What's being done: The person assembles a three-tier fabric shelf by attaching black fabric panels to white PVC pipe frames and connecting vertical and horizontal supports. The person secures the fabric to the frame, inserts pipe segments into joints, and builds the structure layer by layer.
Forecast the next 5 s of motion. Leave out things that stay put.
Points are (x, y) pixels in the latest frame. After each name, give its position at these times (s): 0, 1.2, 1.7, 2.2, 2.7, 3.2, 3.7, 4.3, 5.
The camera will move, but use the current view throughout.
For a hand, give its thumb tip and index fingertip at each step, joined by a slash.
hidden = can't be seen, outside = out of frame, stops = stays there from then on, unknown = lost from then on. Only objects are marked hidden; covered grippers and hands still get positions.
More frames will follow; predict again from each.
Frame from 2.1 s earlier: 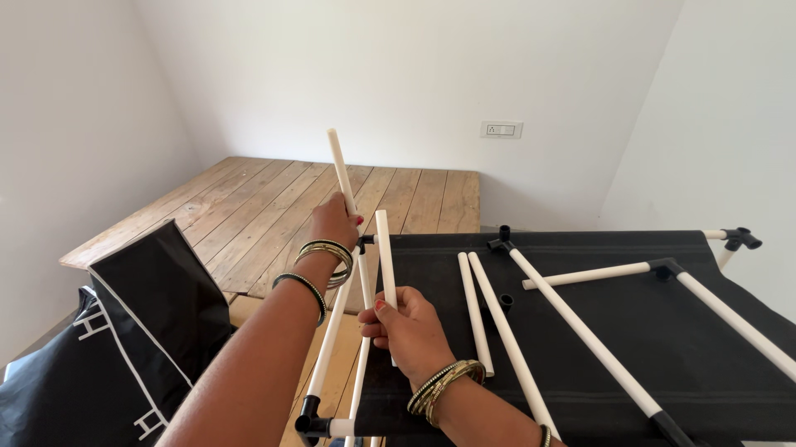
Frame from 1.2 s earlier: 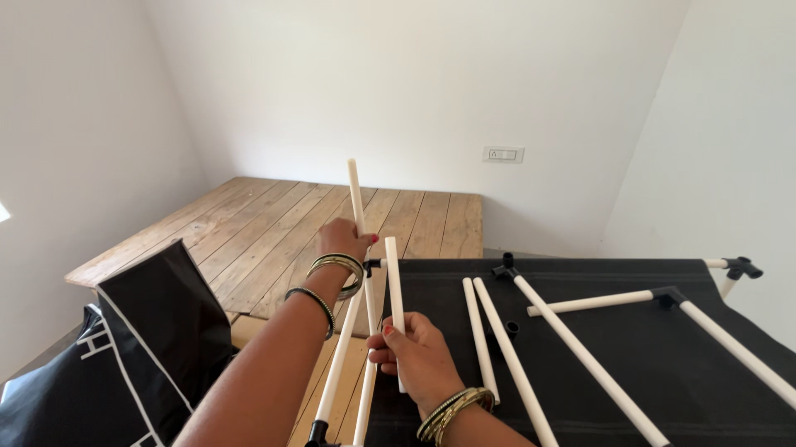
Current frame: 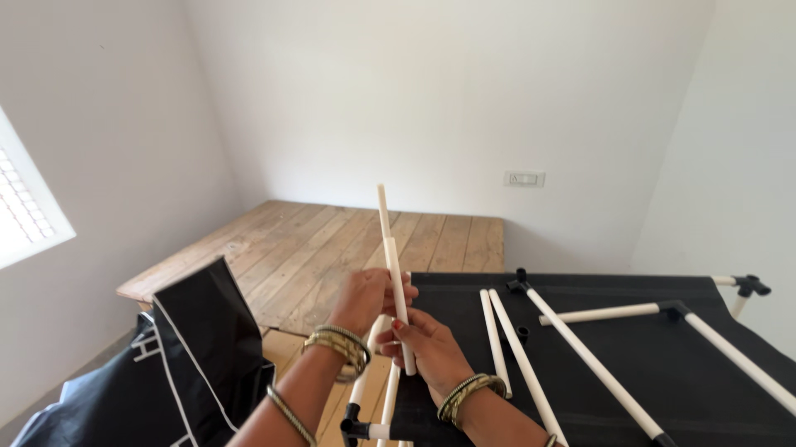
short white pipe: (399, 304) (333, 352) (337, 354) (333, 347) (338, 346) (339, 348) (343, 346) (349, 343) (349, 343)
short white pipe: (496, 343) (496, 343) (496, 343) (496, 343) (496, 343) (496, 343) (496, 343) (496, 343) (516, 277)
left hand: (390, 275)/(407, 279) (338, 350)/(339, 348) (340, 347)/(348, 346) (342, 343)/(338, 336) (345, 349)/(351, 346) (350, 346)/(352, 336) (408, 307)/(355, 247) (479, 321)/(469, 321) (502, 297)/(487, 298)
right hand: (396, 320)/(384, 316) (355, 431)/(350, 407) (352, 416)/(350, 393) (370, 397)/(373, 390) (379, 397)/(379, 393) (392, 389)/(391, 384) (434, 351)/(432, 341) (511, 317)/(505, 311) (622, 312)/(614, 306)

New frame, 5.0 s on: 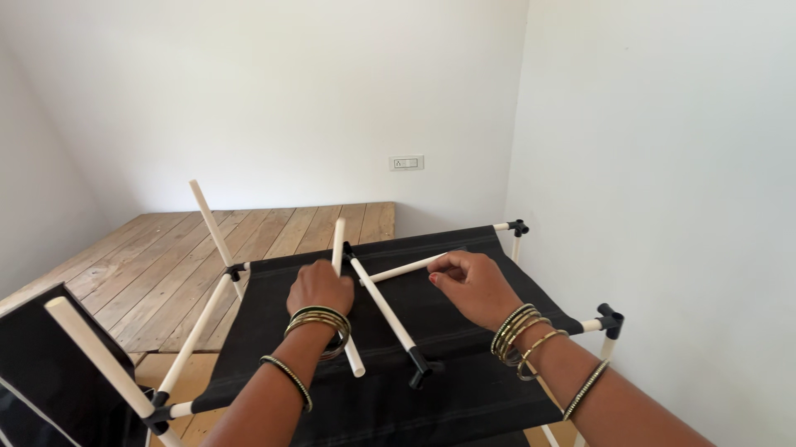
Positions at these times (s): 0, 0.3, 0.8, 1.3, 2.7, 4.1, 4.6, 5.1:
short white pipe: (337, 261) (409, 234) (568, 243) (635, 229) (656, 248) (637, 242) stops
short white pipe: (402, 269) (402, 269) (402, 269) (402, 269) (402, 269) (431, 274) (427, 245) (416, 218)
long white pipe with one black connector: (533, 314) (533, 314) (533, 314) (533, 314) (533, 314) (516, 292) (536, 264) (526, 223)
left hand: (343, 281)/(333, 284) (399, 254)/(388, 257) (543, 259)/(522, 259) (590, 242)/(570, 242) (597, 270)/(589, 267) (410, 285)/(407, 285) (425, 246)/(423, 242) (415, 226)/(413, 220)
right hand: (432, 277)/(431, 272) (472, 275)/(469, 274) (549, 281)/(545, 276) (570, 303)/(564, 311) (572, 316)/(557, 298) (600, 304)/(609, 295) (616, 286)/(615, 284) (604, 251)/(595, 244)

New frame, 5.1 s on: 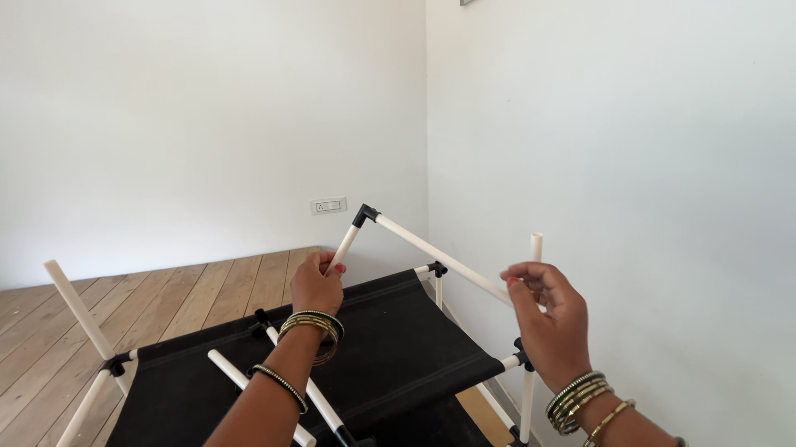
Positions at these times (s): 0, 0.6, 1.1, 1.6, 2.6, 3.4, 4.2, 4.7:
short white pipe: (335, 263) (346, 255) (415, 252) (473, 219) (475, 244) (452, 241) (400, 284) (403, 286)
long white pipe with one black connector: (445, 258) (367, 213) (398, 202) (433, 153) (390, 199) (343, 267) (349, 359) (353, 357)
left hand: (340, 268)/(338, 262) (365, 264)/(356, 259) (431, 263)/(418, 255) (480, 223)/(473, 221) (416, 213)/(408, 197) (361, 245)/(360, 247) (342, 317)/(333, 318) (298, 348)/(275, 358)
right hand: (515, 283)/(507, 276) (443, 253)/(437, 245) (428, 221)/(432, 215) (462, 171)/(464, 170) (462, 214)/(454, 211) (457, 223)/(449, 223) (482, 202)/(472, 207) (488, 208)/(475, 214)

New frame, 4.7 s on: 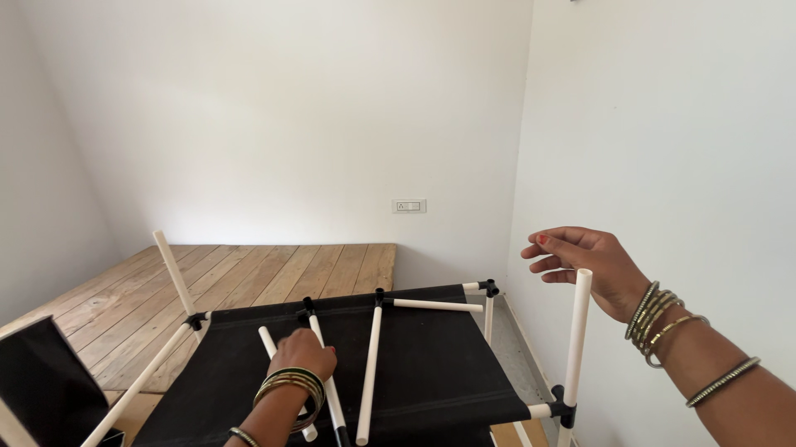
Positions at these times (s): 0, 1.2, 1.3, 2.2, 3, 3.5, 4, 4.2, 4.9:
short white pipe: (438, 305) (438, 305) (438, 305) (438, 305) (477, 310) (482, 284) (495, 275) (485, 281) (486, 270)
long white pipe with one black connector: (369, 370) (369, 370) (369, 370) (369, 370) (399, 356) (400, 354) (410, 337) (408, 348) (398, 348)
long white pipe: (274, 354) (309, 357) (318, 362) (366, 315) stops
left hand: (332, 350)/(310, 354) (317, 327)/(322, 341) (329, 333)/(328, 347) (379, 313)/(368, 321) (417, 295)/(409, 292) (430, 271)/(423, 281) (429, 276)/(431, 289) (428, 273)/(423, 281) (430, 276)/(421, 286)
right hand: (546, 238)/(533, 242) (572, 246)/(541, 283) (572, 250)/(541, 292) (562, 259)/(543, 293) (479, 280)/(475, 284) (453, 290)/(455, 293) (458, 291)/(462, 281) (450, 284)/(466, 297) (445, 278)/(450, 272)

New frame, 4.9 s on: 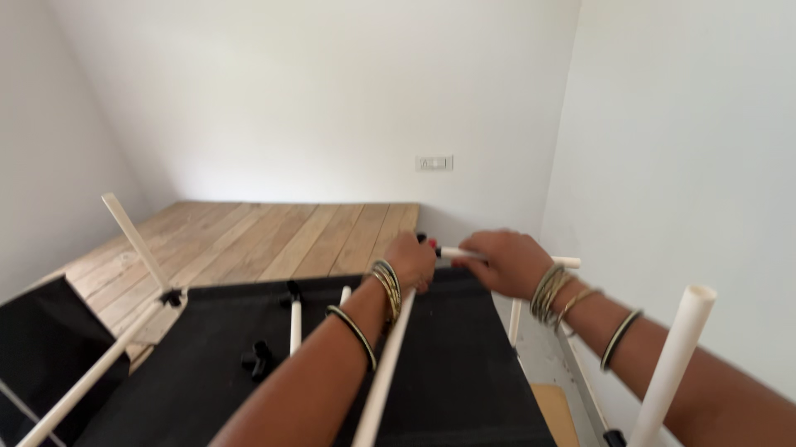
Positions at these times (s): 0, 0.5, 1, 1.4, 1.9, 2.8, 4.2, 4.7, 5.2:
short white pipe: (510, 257) (507, 245) (490, 250) (533, 235) (523, 214) (535, 209) (535, 209) (533, 215) (530, 225)
long white pipe with one black connector: (392, 348) (386, 336) (388, 333) (387, 362) (385, 372) (382, 427) stops
left hand: (441, 255)/(430, 265) (426, 237)/(427, 251) (427, 232)/(421, 242) (415, 251)/(411, 265) (400, 279)/(388, 272) (507, 254)/(517, 254) (530, 261)/(519, 264) (528, 264)/(522, 270) (513, 284)/(511, 282)
right hand: (457, 261)/(464, 252) (458, 253)/(463, 245) (454, 250)/(466, 266) (480, 240)/(479, 232) (518, 189)/(517, 185) (528, 186)/(525, 182) (534, 185)/(523, 189) (529, 197)/(520, 203) (525, 203)/(518, 206)

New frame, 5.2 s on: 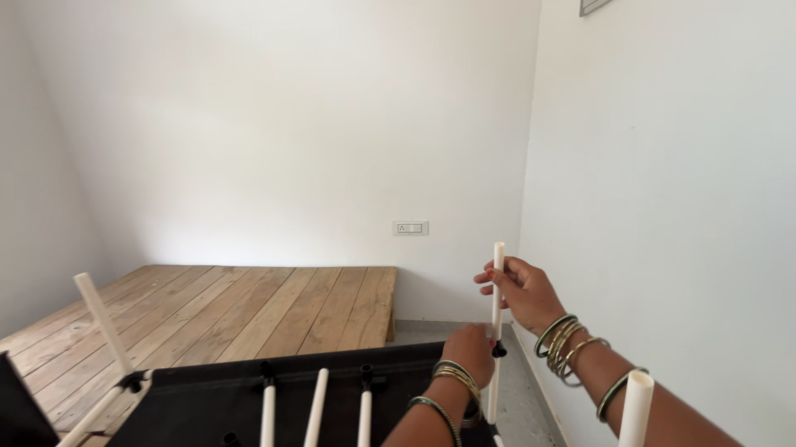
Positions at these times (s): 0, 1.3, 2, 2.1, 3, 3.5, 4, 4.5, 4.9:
left hand: (486, 346)/(485, 343) (326, 400)/(327, 429) outside outside outside outside outside outside outside
right hand: (493, 271)/(486, 273) (576, 237)/(562, 235) (529, 316)/(536, 315) (536, 323)/(548, 334) (545, 330)/(570, 348) (528, 340)/(548, 361) (545, 326)/(549, 341) (569, 335)/(546, 342) (574, 340)/(546, 367)

